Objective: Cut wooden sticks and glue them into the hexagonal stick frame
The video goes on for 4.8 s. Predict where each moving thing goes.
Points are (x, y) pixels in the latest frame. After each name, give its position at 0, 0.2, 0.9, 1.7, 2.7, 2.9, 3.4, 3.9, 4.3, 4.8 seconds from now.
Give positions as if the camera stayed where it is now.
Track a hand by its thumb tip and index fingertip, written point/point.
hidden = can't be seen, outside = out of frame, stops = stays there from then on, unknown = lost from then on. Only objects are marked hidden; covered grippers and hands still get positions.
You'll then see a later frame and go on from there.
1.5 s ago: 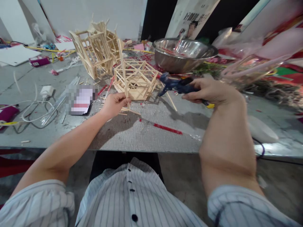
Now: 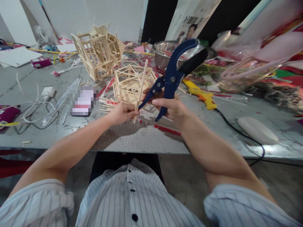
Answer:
blue pipe cutter: (173, 76) (169, 78) (165, 87) (159, 89) (160, 91) (161, 87) (156, 84) (148, 87) (141, 94) (139, 95)
bunch of thin wooden sticks: (141, 90) (139, 91) (143, 93) (142, 90) (145, 92) (146, 91) (132, 81) (133, 74) (139, 77) (144, 82)
left hand: (140, 113)/(135, 119) (141, 114)/(139, 118) (144, 114)/(141, 116) (137, 111)/(131, 114) (139, 110)/(137, 114) (138, 108)/(135, 115) (129, 100)/(129, 104) (121, 96)/(120, 102) (123, 96)/(123, 97) (124, 97)/(124, 97)
right hand: (151, 100)/(149, 93) (144, 97)/(148, 98) (138, 103)/(143, 101) (139, 104)/(141, 102) (137, 105)/(140, 105) (140, 102)/(142, 104) (146, 104)/(142, 100) (148, 100)/(153, 91) (142, 105)/(144, 98) (141, 106)/(143, 98)

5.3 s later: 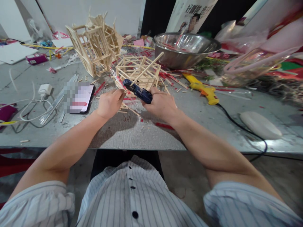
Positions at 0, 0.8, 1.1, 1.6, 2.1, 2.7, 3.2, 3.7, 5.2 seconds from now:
blue pipe cutter: (139, 91) (143, 97) (143, 97) (142, 96) (140, 95) (143, 88) (142, 91) stops
bunch of thin wooden sticks: (142, 73) (137, 83) (137, 82) (138, 81) (139, 77) (143, 73) (142, 73) (142, 73) (144, 75)
left hand: (123, 94)/(123, 96) (125, 100)/(124, 106) (125, 99)/(123, 106) (125, 99)/(123, 104) (125, 98)/(122, 104) (123, 91)/(123, 99) (127, 92)/(125, 92) (126, 90)/(128, 96) (130, 90)/(130, 91)
right hand: (141, 102)/(145, 98) (143, 108)/(149, 110) (144, 109)/(147, 108) (146, 107)/(146, 107) (146, 106)/(146, 104) (147, 101)/(147, 100) (145, 103)/(145, 102) (143, 104)/(145, 101) (143, 104)/(145, 97)

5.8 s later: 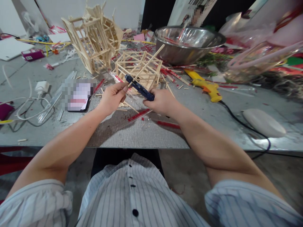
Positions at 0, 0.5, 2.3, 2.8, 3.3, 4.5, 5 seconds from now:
blue pipe cutter: (141, 89) (155, 75) (155, 74) (168, 64) (164, 74) (151, 85) (149, 83)
bunch of thin wooden sticks: (143, 68) (140, 71) (151, 69) (148, 72) (144, 68) (146, 81) (139, 90)
left hand: (129, 87)/(133, 90) (122, 88)/(122, 90) (138, 104)/(140, 105) (133, 101)/(133, 102) (135, 103)/(138, 99) (139, 104)/(139, 103) unknown
right hand: (143, 103)/(144, 100) (155, 91)/(156, 86) (142, 94)/(147, 89) (154, 84)/(158, 79) (143, 94)/(143, 92) (138, 96)/(143, 94) (138, 95)/(141, 91)

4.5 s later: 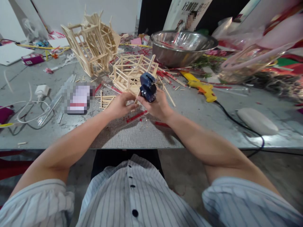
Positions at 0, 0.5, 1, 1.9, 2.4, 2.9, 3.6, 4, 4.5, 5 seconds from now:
blue pipe cutter: (148, 87) (146, 86) (151, 76) (143, 91) (140, 96) (140, 96) (139, 96) (139, 95) (140, 94) (140, 91)
bunch of thin wooden sticks: (143, 83) (137, 92) (134, 76) (133, 78) (139, 79) (137, 80) (135, 82) (134, 83) (137, 81) (139, 74)
right hand: (136, 97)/(140, 96) (135, 97)/(139, 93) (143, 94)/(145, 88) (147, 101)/(144, 87) (147, 102)/(141, 90) (149, 102)/(144, 93) (145, 105)/(144, 101) (145, 105)/(142, 99) (145, 104)/(141, 96) (144, 101)/(144, 99)

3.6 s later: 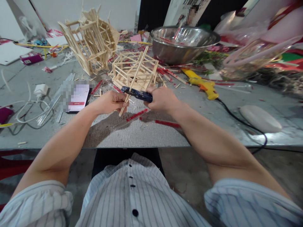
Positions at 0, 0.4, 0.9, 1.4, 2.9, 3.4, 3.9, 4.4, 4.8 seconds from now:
blue pipe cutter: (139, 95) (138, 94) (140, 93) (140, 89) (140, 101) (141, 104) stops
bunch of thin wooden sticks: (134, 80) (133, 82) (136, 79) (138, 72) (122, 92) (129, 95) (133, 97) (133, 97) (132, 103)
left hand: (129, 106)/(125, 110) (128, 105)/(125, 108) (129, 103)/(126, 107) (127, 96)/(128, 99) (123, 93)/(115, 98) (129, 97)/(124, 105) (132, 100)/(126, 107) (131, 100)/(127, 107) (133, 106)/(127, 111)
right hand: (145, 103)/(144, 99) (144, 103)/(141, 98) (145, 102)/(141, 94) (144, 99)/(143, 97) (140, 110)/(144, 97) (137, 96)/(137, 92) (138, 98)/(137, 95) (138, 98)/(141, 97) (138, 103)/(141, 103)

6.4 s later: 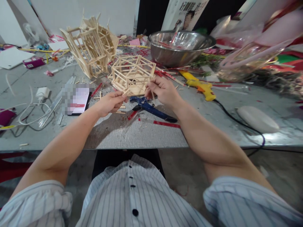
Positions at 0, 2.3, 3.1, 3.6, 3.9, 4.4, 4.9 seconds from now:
blue pipe cutter: (146, 106) (146, 106) (146, 106) (146, 106) (147, 104) (149, 97) (161, 69)
bunch of thin wooden sticks: (125, 94) (132, 102) (133, 102) (131, 103) (130, 104) (121, 94) (125, 96)
left hand: (127, 96)/(124, 102) (137, 109)/(138, 112) (136, 108)/(134, 111) unknown
right hand: (145, 83)/(146, 89) (129, 102)/(133, 103) (129, 102)/(132, 105) (132, 100)/(132, 101) (149, 112)/(160, 110) (157, 104)/(160, 105) (165, 89)/(176, 91)

